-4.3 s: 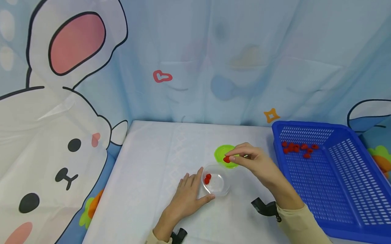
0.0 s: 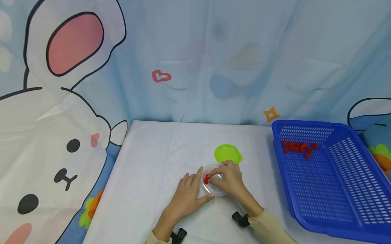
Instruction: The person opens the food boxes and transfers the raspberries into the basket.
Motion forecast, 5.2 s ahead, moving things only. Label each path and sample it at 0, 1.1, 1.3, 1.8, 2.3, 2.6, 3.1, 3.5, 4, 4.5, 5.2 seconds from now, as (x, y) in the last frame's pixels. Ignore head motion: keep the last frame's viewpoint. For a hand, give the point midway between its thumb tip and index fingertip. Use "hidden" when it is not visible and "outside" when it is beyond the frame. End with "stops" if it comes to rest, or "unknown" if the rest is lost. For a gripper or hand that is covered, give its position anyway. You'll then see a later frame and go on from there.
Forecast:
red raspberry: (206, 181) (209, 177) (213, 174) (221, 168) (245, 156) (281, 138) (311, 136) (315, 145) hidden hidden hidden
right hand: (220, 177) (222, 176) (225, 174) (233, 168) (258, 155) (292, 139) (321, 135) (326, 145) (327, 144) (302, 130) (260, 141)

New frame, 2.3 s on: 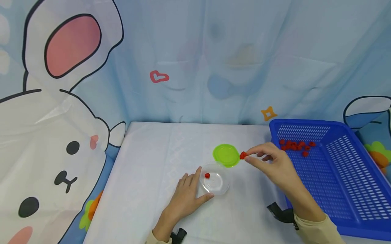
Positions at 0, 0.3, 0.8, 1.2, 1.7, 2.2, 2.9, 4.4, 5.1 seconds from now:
red raspberry: (243, 155) (279, 137) (309, 134) (312, 143) hidden hidden hidden hidden hidden
right hand: (256, 154) (289, 137) (318, 133) (323, 143) (324, 142) (299, 129) (258, 140) (229, 157) (221, 171)

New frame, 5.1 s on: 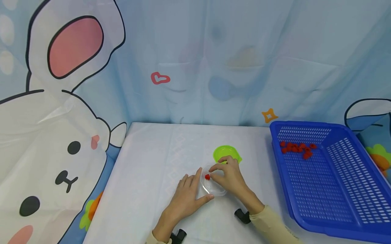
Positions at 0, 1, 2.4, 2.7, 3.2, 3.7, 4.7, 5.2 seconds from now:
red raspberry: (208, 177) (208, 176) (219, 163) (237, 155) (287, 134) (312, 144) (317, 158) hidden
right hand: (221, 173) (219, 174) (230, 162) (248, 153) (295, 134) (324, 141) (326, 139) (309, 133)

